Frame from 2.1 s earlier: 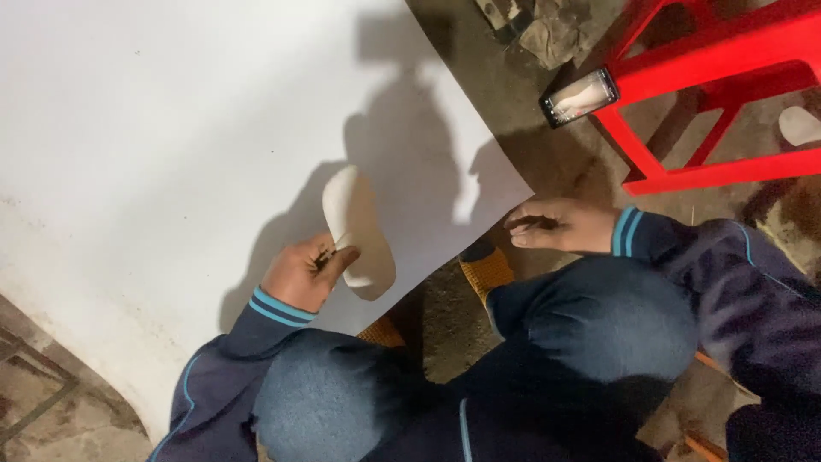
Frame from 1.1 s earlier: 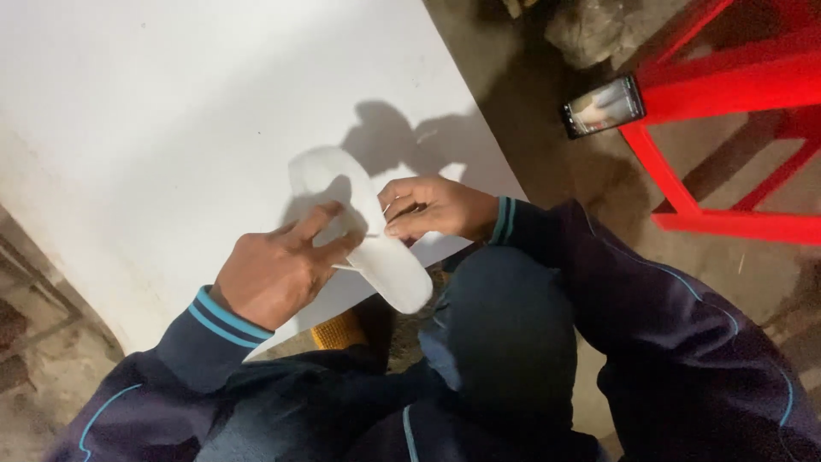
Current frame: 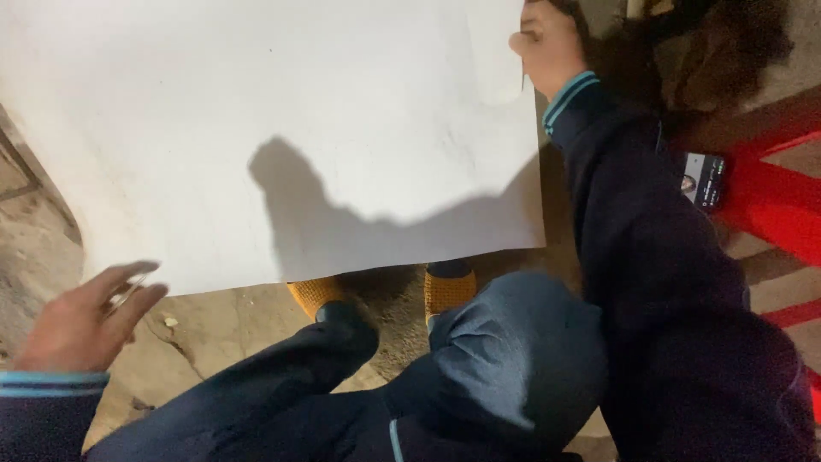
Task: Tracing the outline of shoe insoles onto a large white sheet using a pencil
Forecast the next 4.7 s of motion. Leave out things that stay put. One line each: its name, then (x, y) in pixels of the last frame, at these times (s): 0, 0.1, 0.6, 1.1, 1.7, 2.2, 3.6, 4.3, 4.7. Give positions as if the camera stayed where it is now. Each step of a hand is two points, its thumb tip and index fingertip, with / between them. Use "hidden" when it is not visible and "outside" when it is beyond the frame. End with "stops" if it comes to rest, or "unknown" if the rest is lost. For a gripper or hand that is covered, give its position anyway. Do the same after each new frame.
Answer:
white shoe insole template: (500, 46) (500, 43) (500, 24) (495, 18) (488, 32) (488, 31) (513, 4) (513, 4) outside
thin white pencil: (126, 294) (119, 314) (134, 302) (118, 306) (323, 223) (385, 217) (382, 206) stops
left hand: (162, 291)/(155, 266) (159, 305)/(152, 289) (160, 303)/(156, 286) (150, 302)/(137, 287) (341, 222)/(332, 203) (397, 219)/(392, 203) (395, 207)/(392, 195) stops
right hand: (517, 39)/(507, 18) (519, 38)/(514, 21) (509, 28)/(517, 8) (508, 29)/outside (508, 36)/(524, 21) (513, 38)/(521, 13) (484, 179)/(494, 152) (466, 111)/(467, 74) (486, 48)/outside

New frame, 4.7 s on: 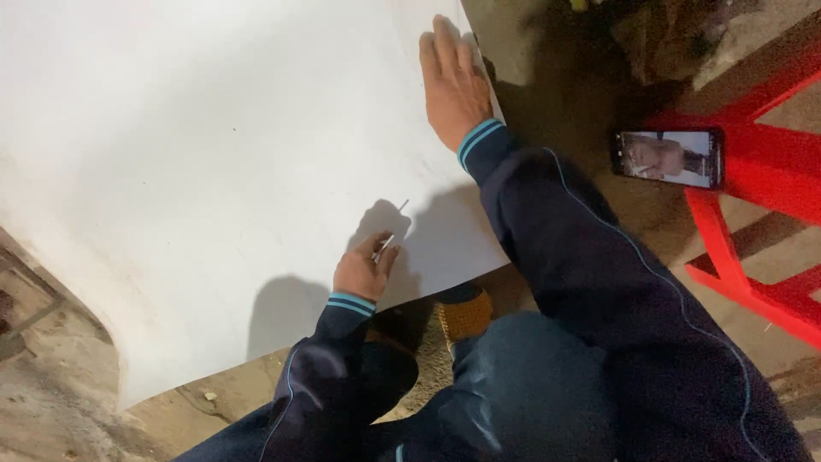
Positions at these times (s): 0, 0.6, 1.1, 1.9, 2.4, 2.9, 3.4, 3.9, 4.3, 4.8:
white shoe insole template: (418, 41) (415, 48) (420, 59) (420, 36) stops
thin white pencil: (382, 248) (359, 209) (329, 191) (449, 104) (470, 105) (471, 102) (471, 96) (466, 68) (457, 42) (453, 22)
left hand: (396, 248)/(391, 236) (366, 204)/(389, 215) (343, 179)/(355, 197) (464, 104)/(461, 102) (479, 112)/(471, 112) (473, 105)/(476, 108) (472, 99)/(476, 102) (457, 75)/(468, 70) (454, 43)/(458, 45) (454, 21)/(453, 25)
right hand: (445, 78)/(428, 36) (464, 82)/(438, 52) (438, 97)/(434, 73) (407, 160)/(418, 127) (414, 156)/(412, 127) (412, 145)/(411, 106) (414, 144)/(404, 105) (410, 145)/(406, 101) (422, 130)/(418, 90) (436, 108)/(429, 68)

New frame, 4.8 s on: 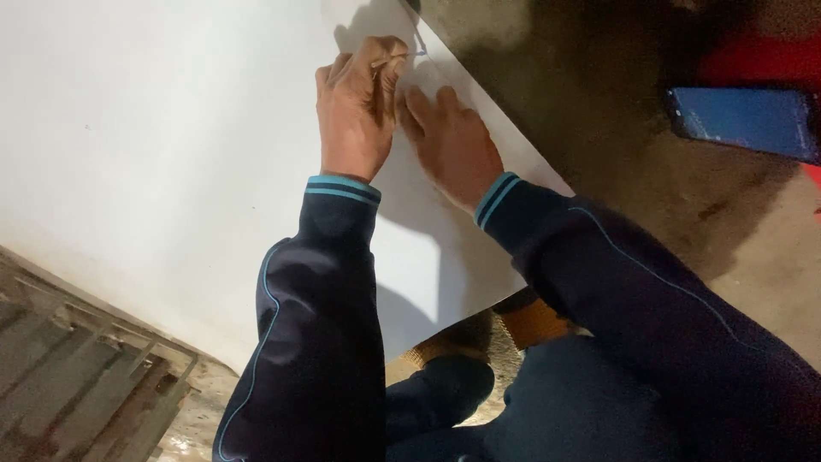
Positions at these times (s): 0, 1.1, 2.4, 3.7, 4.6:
thin white pencil: (398, 58) outside (357, 1) hidden (317, 73)
left hand: (397, 59)/(400, 59) (345, 8)/(354, 7) (349, 14)/(359, 7) (298, 4)/(305, 15) (303, 71)/(317, 75)
right hand: (428, 128)/(402, 93) (418, 100)/(383, 51) (405, 86)/(383, 28) (416, 86)/(367, 12) (427, 96)/(362, 21)

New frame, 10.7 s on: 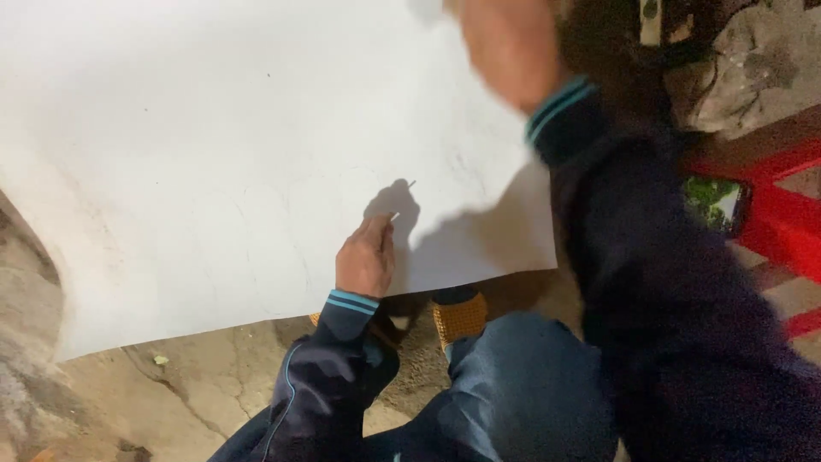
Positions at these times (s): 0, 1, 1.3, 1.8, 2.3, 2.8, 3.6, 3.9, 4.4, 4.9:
white shoe insole template: hidden (449, 58) (452, 60) (446, 67) (447, 69) (446, 88) (453, 78) (450, 74) (445, 72) (439, 69)
thin white pencil: (390, 221) (408, 139) (417, 124) (416, 134) (414, 135) (393, 197) (424, 142) (424, 139) (421, 140) (448, 166)
left hand: (387, 229)/(391, 217) (422, 138)/(424, 144) (441, 123)/(438, 127) (437, 140)/(435, 145) (437, 141)/(435, 145) (403, 201)/(398, 194) (449, 132)/(444, 139) (447, 131)/(443, 140) (446, 137)/(440, 143) (442, 174)/(447, 138)

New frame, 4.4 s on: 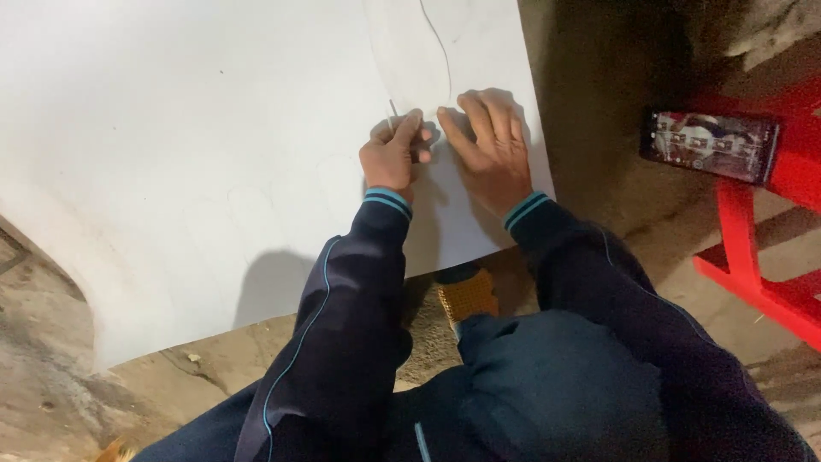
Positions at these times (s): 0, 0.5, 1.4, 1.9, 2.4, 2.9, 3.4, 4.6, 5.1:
thin white pencil: (393, 121) (426, 145) (411, 144) (348, 138) (408, 90) (430, 79) (431, 78) (413, 29) outside
left hand: (418, 114)/(415, 120) (420, 155)/(421, 115) (404, 157)/(416, 110) (341, 111)/(372, 125) (422, 91)/(430, 92) (440, 81)/(440, 81) (430, 85)/(437, 76) (418, 29)/(423, 29) outside/(412, 1)
right hand: (458, 133)/(438, 113) (460, 136)/(437, 115) (470, 137)/(439, 104) (413, 173)/(422, 112) (417, 169)/(426, 118) (410, 165)/(419, 106) (414, 160)/(416, 103) (424, 81)/(422, 93) (414, 84)/(397, 60)

